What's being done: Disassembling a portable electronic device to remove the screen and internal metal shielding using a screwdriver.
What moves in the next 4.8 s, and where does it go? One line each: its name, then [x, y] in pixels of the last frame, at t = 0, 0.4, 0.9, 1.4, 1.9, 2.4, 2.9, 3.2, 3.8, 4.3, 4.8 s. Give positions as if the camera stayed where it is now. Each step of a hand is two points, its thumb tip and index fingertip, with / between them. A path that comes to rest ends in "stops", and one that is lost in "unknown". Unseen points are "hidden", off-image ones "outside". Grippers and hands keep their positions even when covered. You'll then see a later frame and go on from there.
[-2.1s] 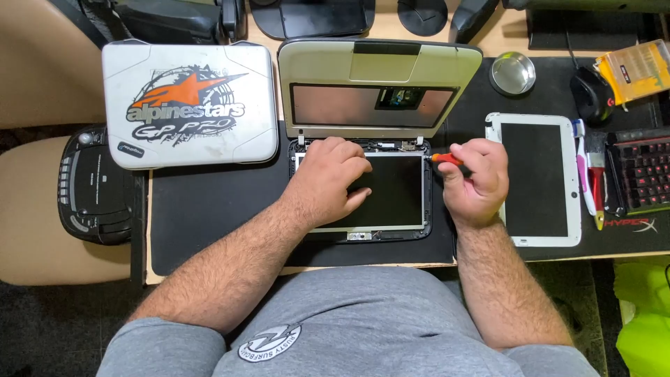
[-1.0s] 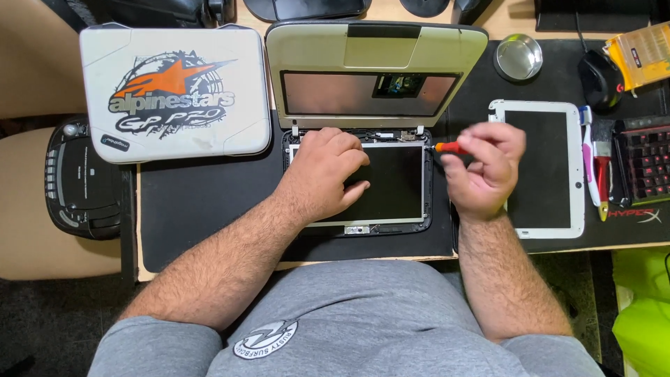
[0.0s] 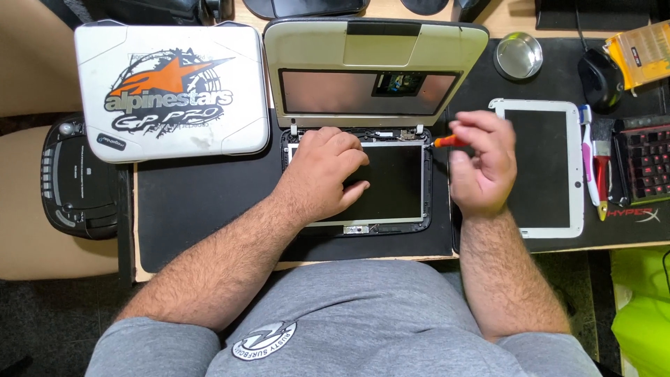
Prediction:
red and orange screwdriver: [448, 141] [452, 143] [451, 147] [456, 145] [453, 143] [454, 145] [464, 147] [453, 161] [426, 171] hidden hidden
tiny metal screw: hidden hidden hidden hidden hidden hidden [431, 147] [401, 165] [376, 175] [375, 202] hidden
left hand: [364, 182]/[362, 162] [363, 184]/[362, 163] [364, 184]/[362, 162] [363, 184]/[363, 164] [363, 184]/[362, 164] [362, 184]/[362, 164] [363, 184]/[362, 164] [373, 181]/[374, 155] [377, 179]/[375, 174] [379, 201]/[377, 203] [381, 199]/[380, 193]
right hand: [453, 145]/[454, 130] [446, 143]/[458, 126] [443, 143]/[462, 130] [449, 144]/[468, 129] [453, 143]/[462, 131] [444, 145]/[459, 123] [459, 149]/[479, 128] [452, 165]/[485, 147] [424, 173]/[451, 158] [379, 204]/[376, 199] [401, 185]/[399, 179]

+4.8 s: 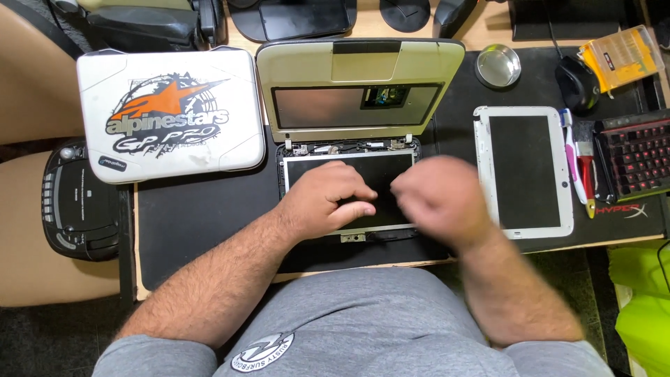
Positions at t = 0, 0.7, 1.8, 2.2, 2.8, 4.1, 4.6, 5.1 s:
red and orange screwdriver: hidden [463, 78] [313, 227] [295, 233] [296, 233] [273, 253] [281, 232] [275, 241]
left hand: [376, 206]/[375, 200] [365, 194]/[362, 193] [279, 226]/[281, 216] [285, 246]/[280, 233] [285, 248]/[280, 235] [290, 244]/[271, 240] [280, 238]/[288, 240] [297, 241]/[283, 241]
right hand: [395, 192]/[393, 186] [458, 86]/[456, 89] [305, 237]/[296, 220] [289, 239]/[281, 228] [292, 238]/[284, 231] [269, 261]/[257, 251] [284, 249]/[261, 258] [275, 261]/[258, 255]

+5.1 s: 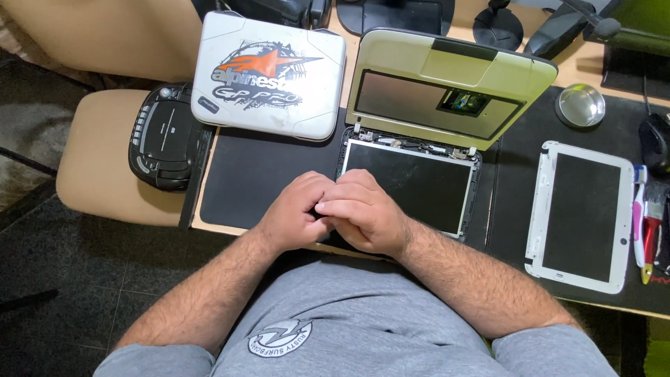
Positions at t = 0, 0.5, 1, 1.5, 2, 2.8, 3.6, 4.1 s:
red and orange screwdriver: [331, 203] [324, 210] [333, 198] [334, 202] [335, 205] [347, 197] stops
left hand: [344, 213]/[333, 210] [330, 212]/[324, 207] [337, 205]/[332, 207] [340, 211]/[332, 209] [343, 210]/[337, 213] [310, 182]/[316, 174] [317, 193]/[330, 186] [325, 204]/[336, 192]
right hand: [327, 220]/[314, 209] [322, 224]/[315, 218] [329, 212]/[325, 211] [324, 219]/[322, 213] [331, 213]/[320, 197] [344, 196]/[336, 183] [344, 199]/[335, 189] [343, 201]/[336, 192]

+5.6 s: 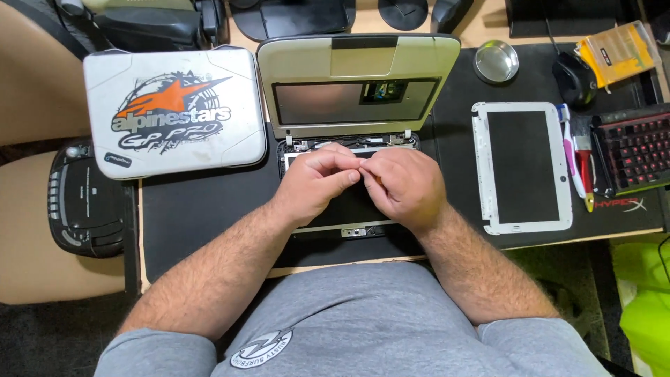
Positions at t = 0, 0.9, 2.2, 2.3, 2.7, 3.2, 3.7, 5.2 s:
red and orange screwdriver: hidden [458, 73] [448, 215] [451, 216] [447, 217] stops
left hand: [358, 175]/[363, 166] [354, 177]/[357, 170] [365, 198]/[363, 194] [364, 200]/[362, 196] [365, 196]/[357, 197] [410, 228]/[405, 215] [437, 226]/[433, 221] [440, 229]/[438, 216]
right hand: [362, 168]/[364, 165] [455, 78]/[454, 80] [447, 213]/[452, 205] [449, 215]/[455, 208] [441, 216]/[446, 207] [443, 226]/[442, 208] [456, 220]/[435, 212] [442, 227]/[448, 221]

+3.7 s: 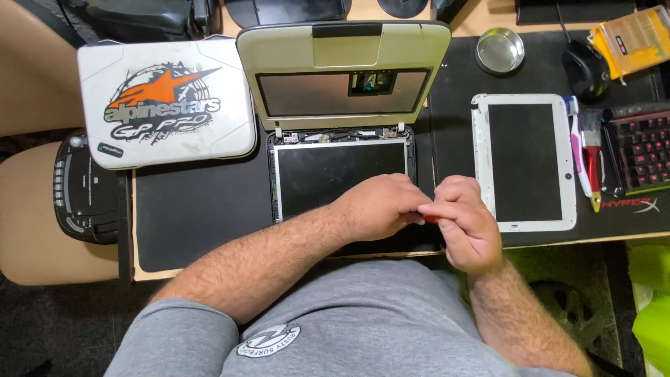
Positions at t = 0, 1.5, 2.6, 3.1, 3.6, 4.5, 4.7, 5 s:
left hand: [427, 222]/[423, 217] [430, 225]/[428, 212] [432, 226]/[429, 214] [413, 218]/[413, 195] [369, 185]/[366, 180] [372, 193]/[367, 187] stops
right hand: [441, 217]/[421, 208] [428, 224]/[435, 217] [430, 225]/[433, 220] [436, 219]/[435, 203] [431, 205]/[419, 197] stops

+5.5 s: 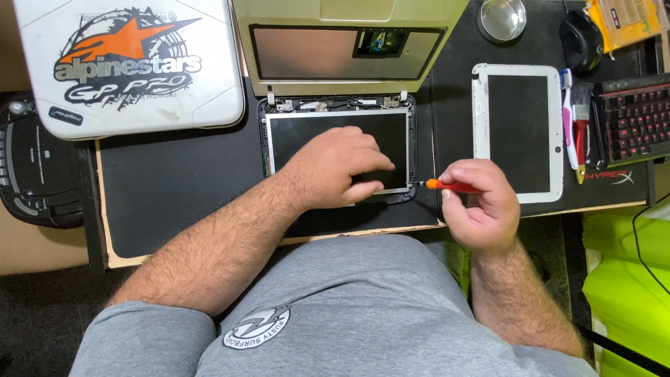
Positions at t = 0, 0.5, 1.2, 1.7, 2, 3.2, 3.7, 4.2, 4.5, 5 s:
red and orange screwdriver: [449, 185] [435, 181] hidden hidden hidden [518, 44] [272, 104] [262, 111] [259, 114] [253, 115]
tiny metal screw: [411, 184] [389, 178] [390, 178] hidden hidden hidden hidden hidden hidden hidden
left hand: [385, 184]/[387, 168] [391, 179]/[391, 174] [388, 174]/[387, 179] [388, 169]/[388, 166] [380, 167]/[380, 171] [345, 131]/[349, 129] [241, 118]/[253, 110] [253, 113]/[251, 108] [252, 119]/[257, 113] [260, 119]/[258, 116]
right hand: [443, 186]/[450, 173] [432, 185]/[446, 173] [399, 180]/[396, 177] [412, 156]/[413, 153] [467, 53]/[458, 57] [512, 61]/[503, 25] [272, 111]/[258, 94] [270, 114]/[260, 104] [265, 119]/[256, 109] [258, 124]/[250, 112]

